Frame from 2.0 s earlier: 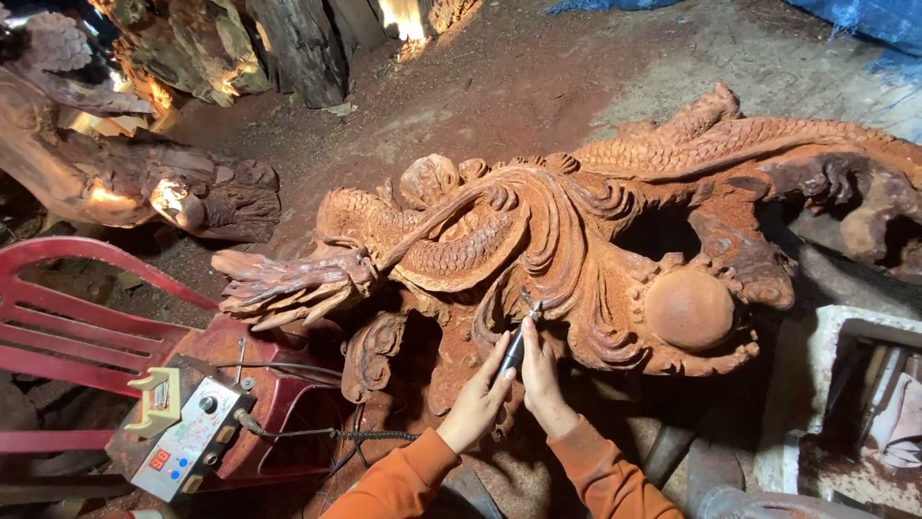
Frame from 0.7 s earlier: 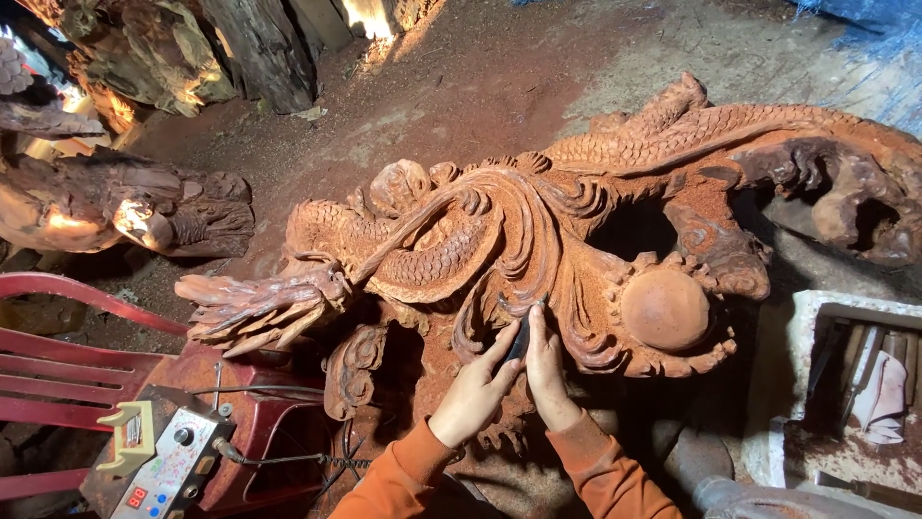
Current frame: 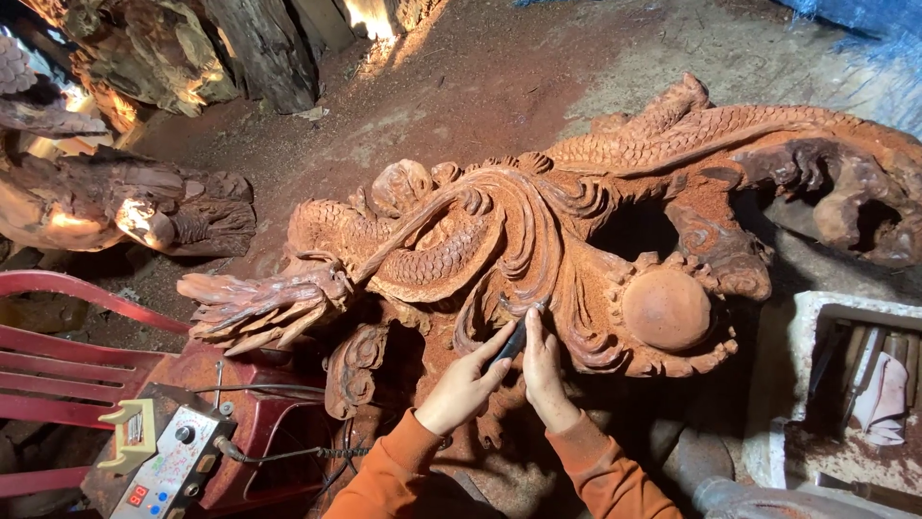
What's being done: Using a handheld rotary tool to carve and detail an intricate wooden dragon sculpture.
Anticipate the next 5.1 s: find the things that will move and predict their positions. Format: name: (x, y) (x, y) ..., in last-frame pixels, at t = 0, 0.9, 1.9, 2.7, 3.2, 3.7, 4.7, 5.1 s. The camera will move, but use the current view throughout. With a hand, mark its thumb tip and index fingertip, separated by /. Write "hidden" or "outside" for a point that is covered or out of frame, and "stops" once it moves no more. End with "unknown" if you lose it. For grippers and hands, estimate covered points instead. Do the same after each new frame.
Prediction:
black handheld rotary carving tool: (513, 343) (506, 349) (508, 367) (499, 369) (484, 346) (476, 345) (473, 343) (466, 348)
left hand: (504, 366)/(512, 322) (499, 370)/(508, 332) (501, 391)/(509, 348) (493, 392)/(500, 351) (469, 365)/(481, 337) (461, 363)/(474, 336) (461, 359)/(474, 334) (454, 367)/(468, 339)
right hand: (534, 314)/(514, 339) (527, 321)/(511, 333) (529, 338)/(510, 354) (522, 341)/(505, 359) (507, 319)/(492, 347) (501, 322)/(489, 350) (499, 323)/(491, 354) (488, 321)/(484, 370)

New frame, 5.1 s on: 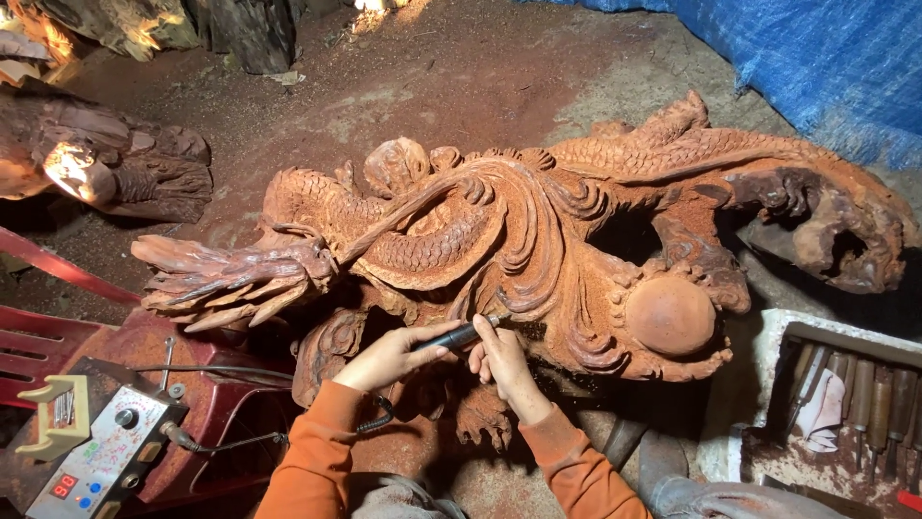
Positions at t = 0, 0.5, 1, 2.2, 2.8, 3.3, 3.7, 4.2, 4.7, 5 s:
black handheld rotary carving tool: (458, 336) (481, 365) (496, 368) (414, 379) (422, 400) (439, 404) (436, 386) (442, 385) (450, 393) (454, 392)
left hand: (447, 354)/(461, 327) (476, 390)/(476, 346) (492, 398)/(488, 351) (411, 400)/(411, 357) (416, 423)/(416, 380) (425, 424)/(434, 385) (420, 408)/(432, 376) (425, 411)/(437, 378) (440, 421)/(437, 381) (445, 421)/(442, 380)
right hand: (481, 311)/(473, 359) (488, 336)/(485, 357) (501, 340)/(498, 360) (425, 343)/(422, 377) (433, 373)/(430, 396) (455, 375)/(445, 398) (454, 369)/(447, 379) (457, 367)/(450, 370) (467, 374)/(458, 381) (471, 371)/(461, 379)

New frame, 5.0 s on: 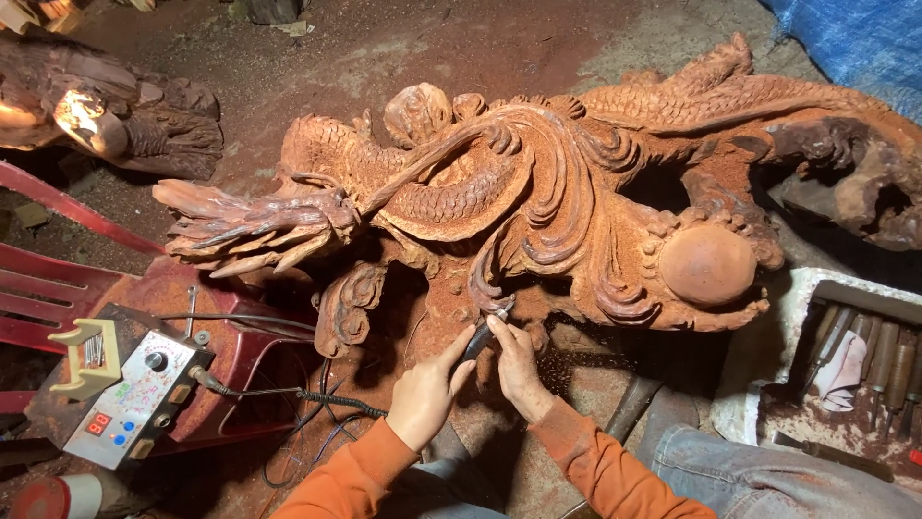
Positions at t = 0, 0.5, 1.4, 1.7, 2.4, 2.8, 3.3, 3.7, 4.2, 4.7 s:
black handheld rotary carving tool: (478, 340) (487, 344) (555, 359) (578, 354) (579, 356) (581, 340) (565, 329) (558, 329) (553, 327) (560, 330)
left hand: (470, 366)/(467, 328) (479, 371)/(476, 328) (546, 390)/(551, 332) (569, 387)/(576, 330) (573, 389)/(574, 332) (570, 362)/(582, 320) (551, 353)/(561, 313) (545, 354)/(557, 313) (538, 351)/(552, 312) (546, 353)/(556, 314)
right hand: (495, 322)/(484, 329) (498, 324)/(488, 330) (566, 328)/(548, 322) (589, 327)/(571, 320) (587, 327)/(572, 321) (604, 324)/(584, 314) (587, 318)/(572, 308) stops

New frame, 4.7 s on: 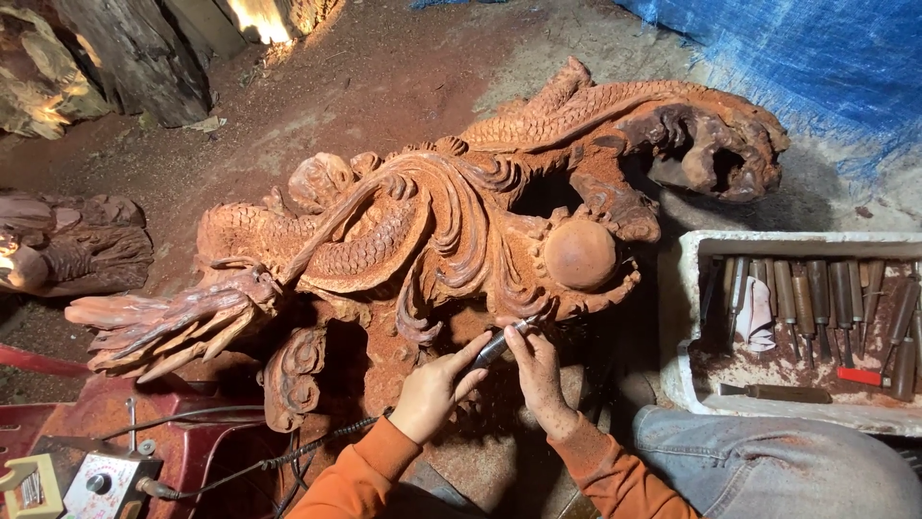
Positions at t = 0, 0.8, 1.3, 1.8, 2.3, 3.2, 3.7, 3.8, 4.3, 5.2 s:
black handheld rotary carving tool: (493, 349) (508, 357) (532, 363) (543, 362) (545, 367) (552, 378) (551, 380) (550, 380) (549, 378) (540, 375)
left hand: (483, 374)/(485, 335) (502, 385)/(497, 339) (528, 395)/(524, 341) (540, 395)/(533, 341) (543, 401)/(535, 346) (542, 417)/(541, 357) (541, 421)/(541, 359) (540, 421)/(540, 360) (542, 417)/(539, 357) (537, 413)/(530, 351)
right hand: (511, 334)/(497, 328) (524, 332)/(504, 329) (543, 332)/(527, 333) (550, 331)/(535, 334) (554, 335)/(541, 334) (568, 342)/(549, 346) (566, 345)/(548, 348) (565, 346)/(548, 348) (563, 344)/(546, 345) (547, 344)/(532, 347)

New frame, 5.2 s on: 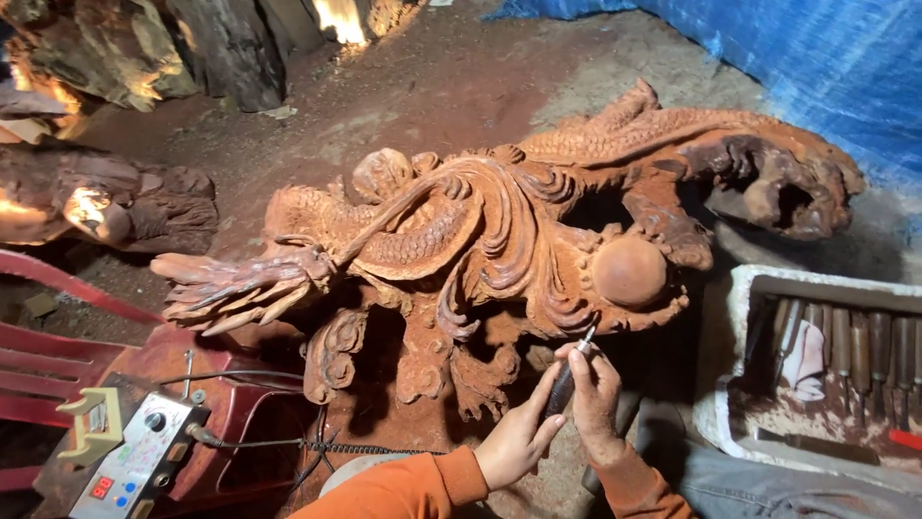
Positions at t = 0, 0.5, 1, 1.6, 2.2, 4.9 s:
black handheld rotary carving tool: (563, 385) (547, 387) (570, 385) (571, 389) (571, 391) (436, 425)
right hand: (574, 356)/(559, 357) (555, 357)/(543, 358) (575, 353)/(568, 351) (573, 356)/(567, 355) (573, 356)/(564, 354) (435, 360)/(424, 381)

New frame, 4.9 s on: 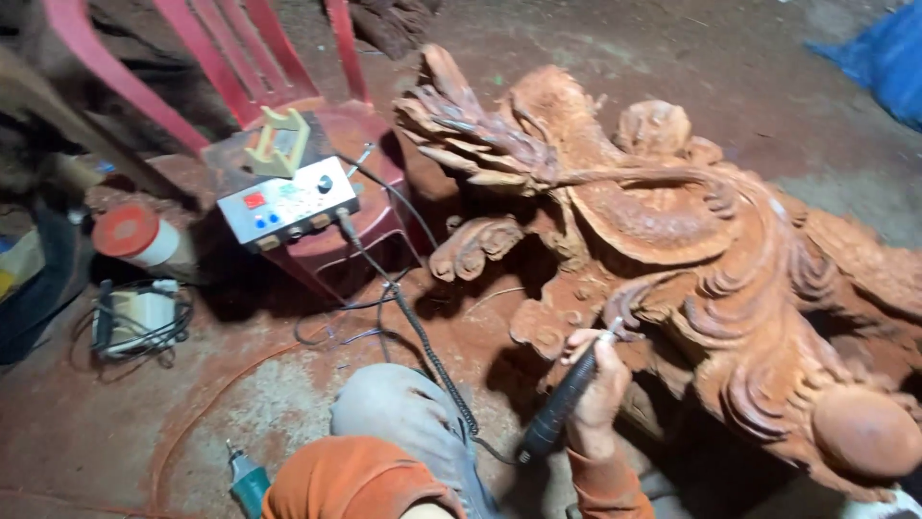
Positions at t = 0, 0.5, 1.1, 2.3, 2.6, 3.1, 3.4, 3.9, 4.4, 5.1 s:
black handheld rotary carving tool: (563, 398) (551, 382) (578, 335) (579, 343) (572, 339) (569, 350) (569, 352) (578, 371) (638, 374) (642, 370)
right hand: (605, 347)/(579, 355) (575, 347)/(552, 350) (583, 317)/(565, 341) (586, 334)/(572, 356) (582, 332)/(570, 354) (577, 341)/(566, 360) (577, 345)/(565, 356) (590, 360)/(577, 352) (624, 379)/(631, 371) (626, 370)/(647, 366)

